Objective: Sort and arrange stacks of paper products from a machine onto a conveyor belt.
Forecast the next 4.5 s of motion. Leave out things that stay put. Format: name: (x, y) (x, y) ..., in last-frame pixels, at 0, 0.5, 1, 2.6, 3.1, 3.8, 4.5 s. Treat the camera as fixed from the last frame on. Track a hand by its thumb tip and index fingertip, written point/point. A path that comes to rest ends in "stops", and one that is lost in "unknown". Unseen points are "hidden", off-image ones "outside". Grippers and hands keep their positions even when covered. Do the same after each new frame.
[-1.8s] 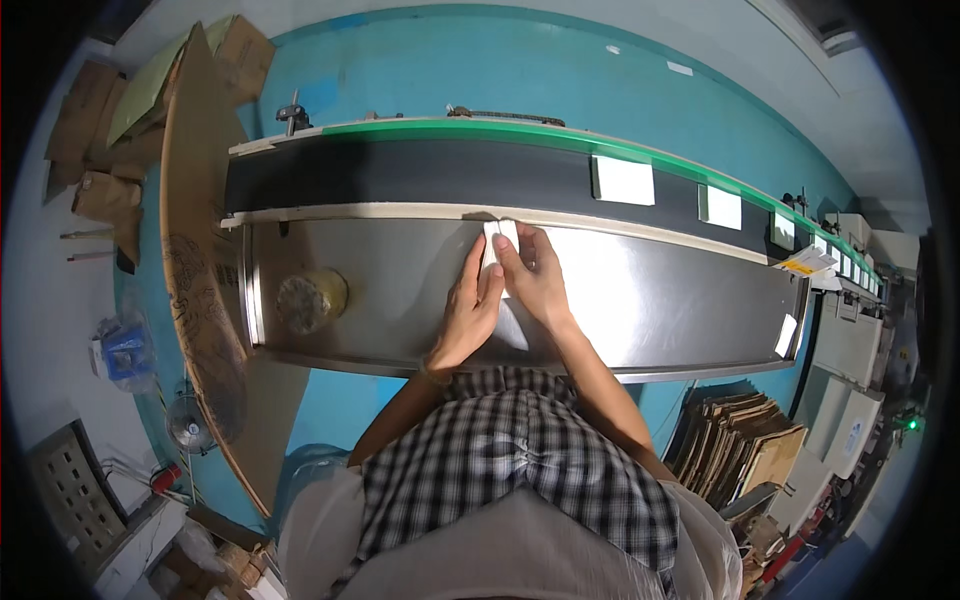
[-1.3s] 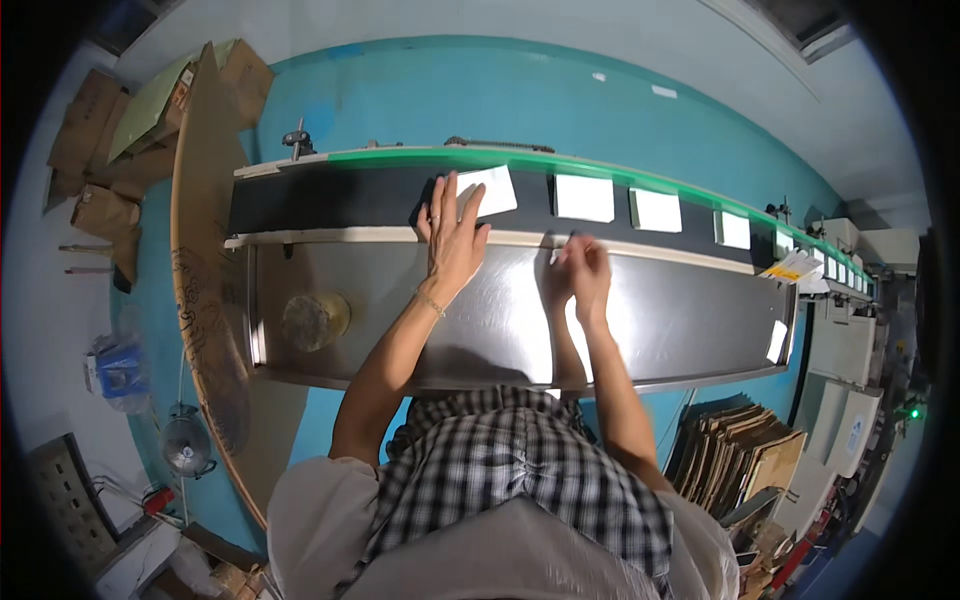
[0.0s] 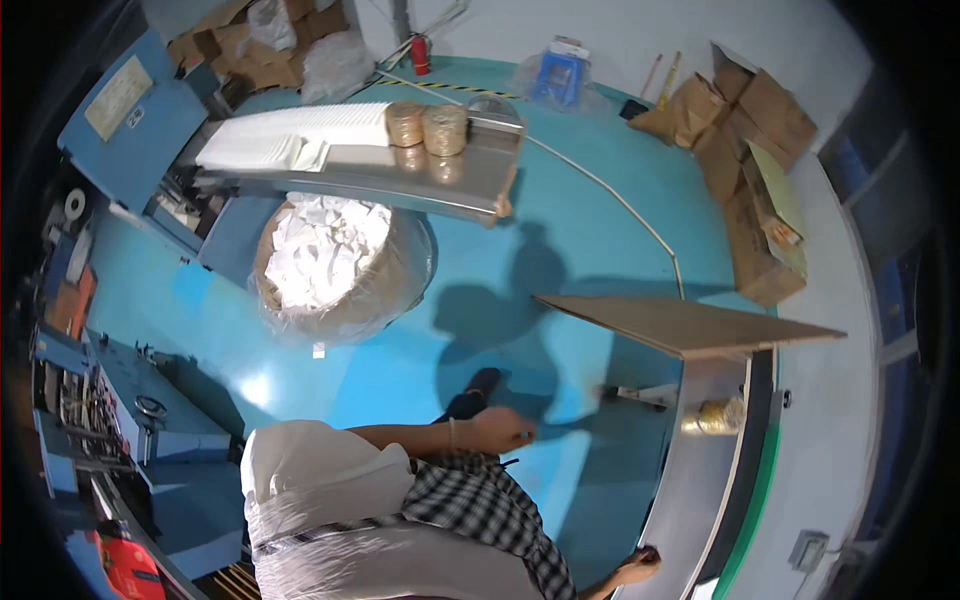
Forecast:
long row of folded white tissues: (307, 122) (307, 122) (307, 122) (307, 122) (326, 127) (361, 123) (381, 109)
left hand: (526, 440)/(524, 437) (325, 174)/(320, 150) (300, 165)/(301, 158) (388, 146)/(381, 108) (264, 128)/(249, 138) (294, 127)/(275, 132) (322, 129)/(311, 115)
right hand: (651, 542)/(652, 544) (546, 281)/(549, 271) (445, 137)/(460, 97) (411, 143)/(430, 146) (389, 119)/(397, 130) (438, 127)/(455, 137) (468, 147)/(501, 124)

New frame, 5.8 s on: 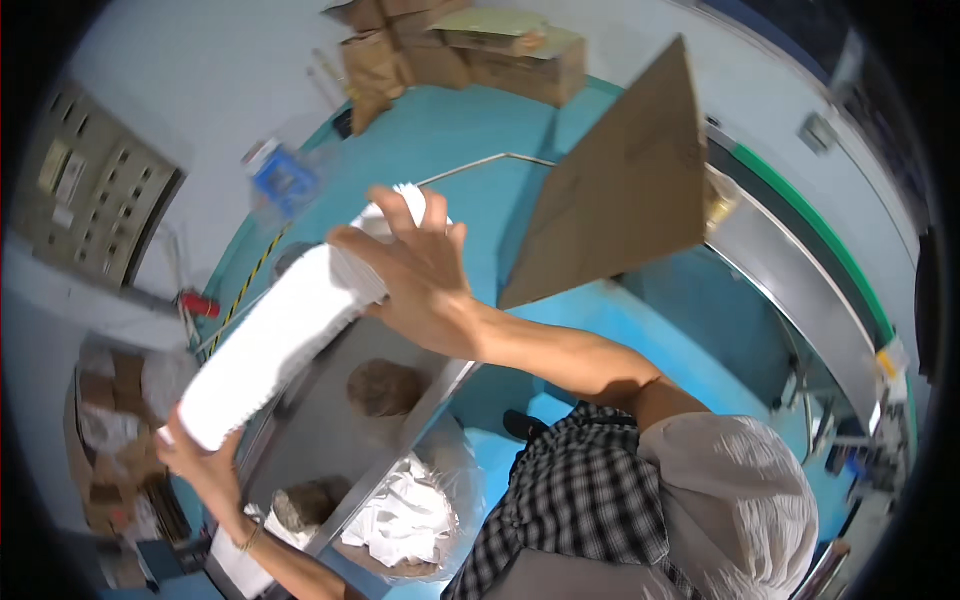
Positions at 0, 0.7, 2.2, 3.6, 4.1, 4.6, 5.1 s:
long row of folded white tissues: (293, 318) (814, 278) (805, 264) (806, 260) (801, 257) stops
left hand: (231, 433)/(171, 404) (781, 272)/(787, 225) (839, 310)/(840, 295) (831, 307)/(835, 290) (829, 303)/(835, 283) stops
right hand: (376, 304)/(340, 243) (838, 346)/(860, 319) (836, 315)/(823, 325) (833, 307)/(823, 313) (832, 300)/(823, 305) (828, 295)/(820, 301) (836, 287)/(828, 294)

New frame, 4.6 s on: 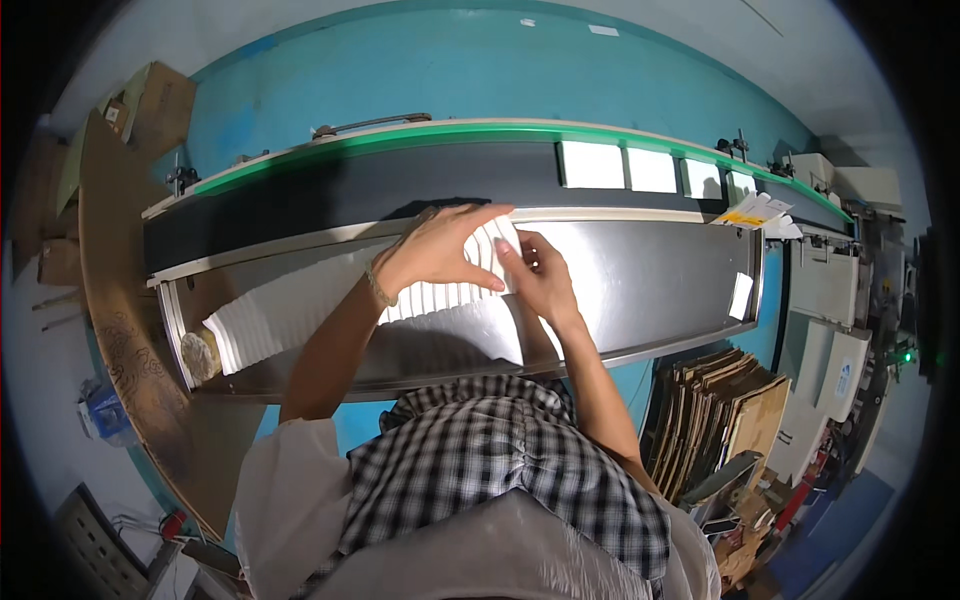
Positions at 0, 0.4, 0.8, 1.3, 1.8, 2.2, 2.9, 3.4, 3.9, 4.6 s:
long row of folded white tissues: (360, 297) (353, 296) (346, 299) (338, 297) (331, 299) (330, 301) (321, 301) (316, 304) (312, 305) (296, 310)
small white tissue stack: hidden hidden (509, 230) (608, 172) (608, 172) (608, 172) hidden hidden hidden hidden
left hand: (496, 284)/(503, 219) (490, 281)/(493, 220) (480, 286)/(483, 226) (472, 286)/(471, 224) (462, 289)/(463, 222) (460, 290)/(456, 224) (443, 294)/(442, 220) (435, 292)/(432, 231) (432, 292)/(422, 233) (413, 293)/(407, 234)
right hand: (507, 242)/(507, 242) (522, 213)/(516, 223) (527, 227)/(524, 233) (502, 249)/(499, 252) (486, 246)/(482, 249) (470, 239)/(479, 235) (450, 247)/(455, 241) (434, 245)/(446, 240) (462, 209)/(462, 223) (417, 245)/(432, 250)

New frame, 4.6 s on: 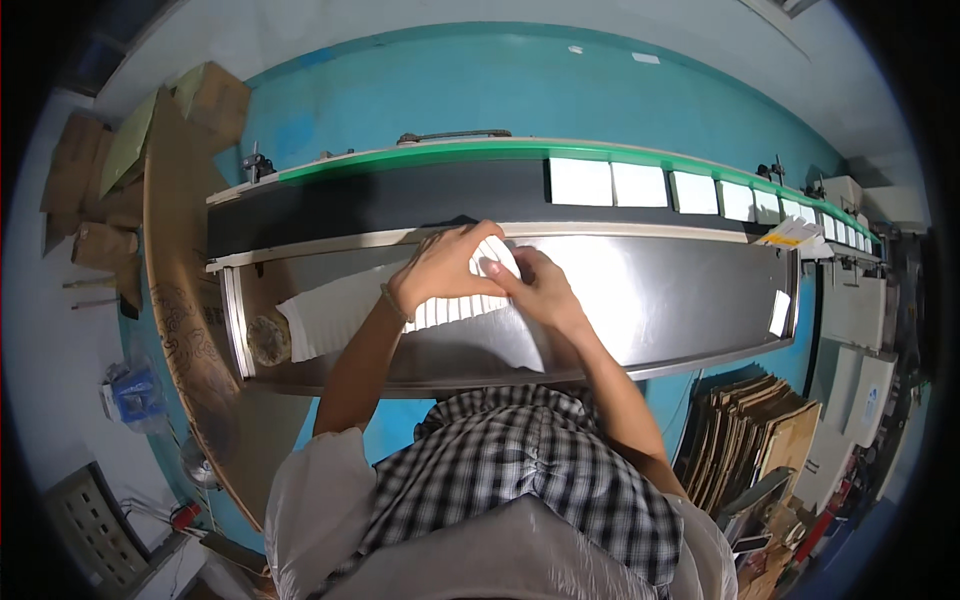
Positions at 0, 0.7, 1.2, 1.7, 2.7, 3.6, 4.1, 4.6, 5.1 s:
long row of folded white tissues: (382, 300) (370, 305) (372, 306) (370, 307) (355, 305) (346, 303) stops
left hand: (504, 292)/(499, 238) (481, 300)/(486, 238) (477, 299)/(476, 241) (464, 302)/(462, 242) (443, 299)/(440, 242) (424, 294)/(421, 241) (419, 294)/(415, 238) (413, 298)/(409, 241) (407, 297)/(402, 242)
right hand: (508, 248)/(516, 256) (498, 258)/(501, 262) (487, 251)/(497, 251) (515, 222)/(513, 234) (488, 248)/(494, 252) (426, 259)/(443, 254) (429, 263)/(437, 271) (420, 263)/(436, 260) (434, 234)/(444, 235)

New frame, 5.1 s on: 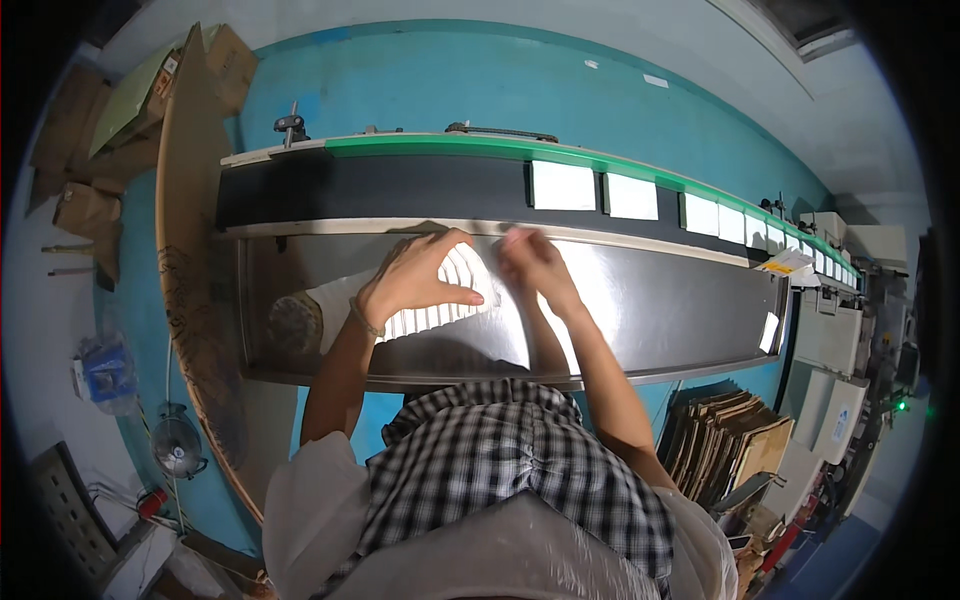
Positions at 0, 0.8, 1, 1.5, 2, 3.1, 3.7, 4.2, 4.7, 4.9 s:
long row of folded white tissues: (396, 300) (387, 303) (385, 304) (380, 307) (381, 306) (372, 306) (360, 303) (351, 302) stops
small white tissue stack: hidden (468, 272) (482, 277) (568, 183) (568, 183) hidden hidden hidden hidden hidden
small white tissue stack: hidden hidden hidden hidden hidden hidden hidden (375, 282) (439, 177) (439, 177)
left hand: (476, 302)/(469, 241) (458, 300)/(455, 240) (457, 301)/(450, 248) (448, 309)/(443, 245) (442, 312)/(437, 244) (426, 311)/(416, 253) (409, 308)/(397, 255) (400, 312)/(390, 257) (392, 311)/(381, 249) (384, 317)/(373, 255)
right hand: (508, 237)/(508, 238) (465, 265)/(465, 268) (486, 266)/(485, 268) (464, 269)/(464, 276) (433, 280)/(450, 270) (460, 233)/(460, 244) (465, 202)/(454, 213) (407, 273)/(413, 278) (384, 285)/(403, 284) (378, 275)/(397, 275)

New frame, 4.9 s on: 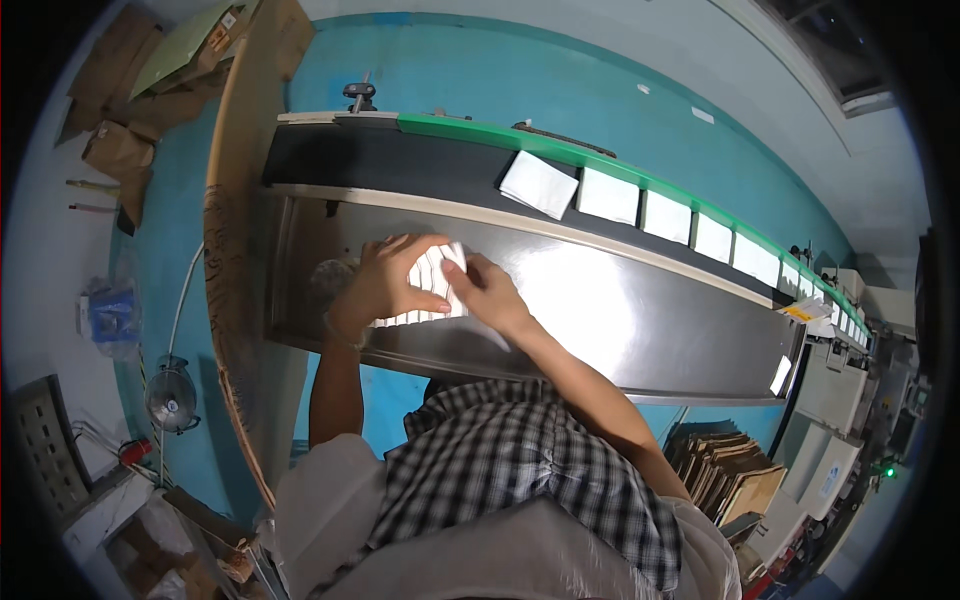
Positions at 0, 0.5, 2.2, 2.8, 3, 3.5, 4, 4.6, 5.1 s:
long row of folded white tissues: (408, 288) (409, 286) (442, 253) (428, 250) (432, 248) (430, 248) (426, 244) (426, 245) (442, 245)
small white tissue stack: hidden hidden hidden hidden hidden hidden (508, 191) (547, 186) (547, 186)
left hand: (445, 313)/(444, 245) (444, 303)/(438, 248) (445, 260)/(409, 214) (436, 260)/(396, 216) (449, 265)/(410, 224) (436, 254)/(411, 221) (436, 257)/(413, 227) (443, 263)/(418, 224) (430, 246)/(426, 228)
right hand: (444, 266)/(457, 269) (517, 239)/(523, 231) (468, 240)/(477, 242) (503, 214)/(499, 226) (457, 241)/(467, 241) (488, 221)/(486, 228) (494, 212)/(490, 222) (446, 252)/(447, 264) (442, 234)/(456, 235)

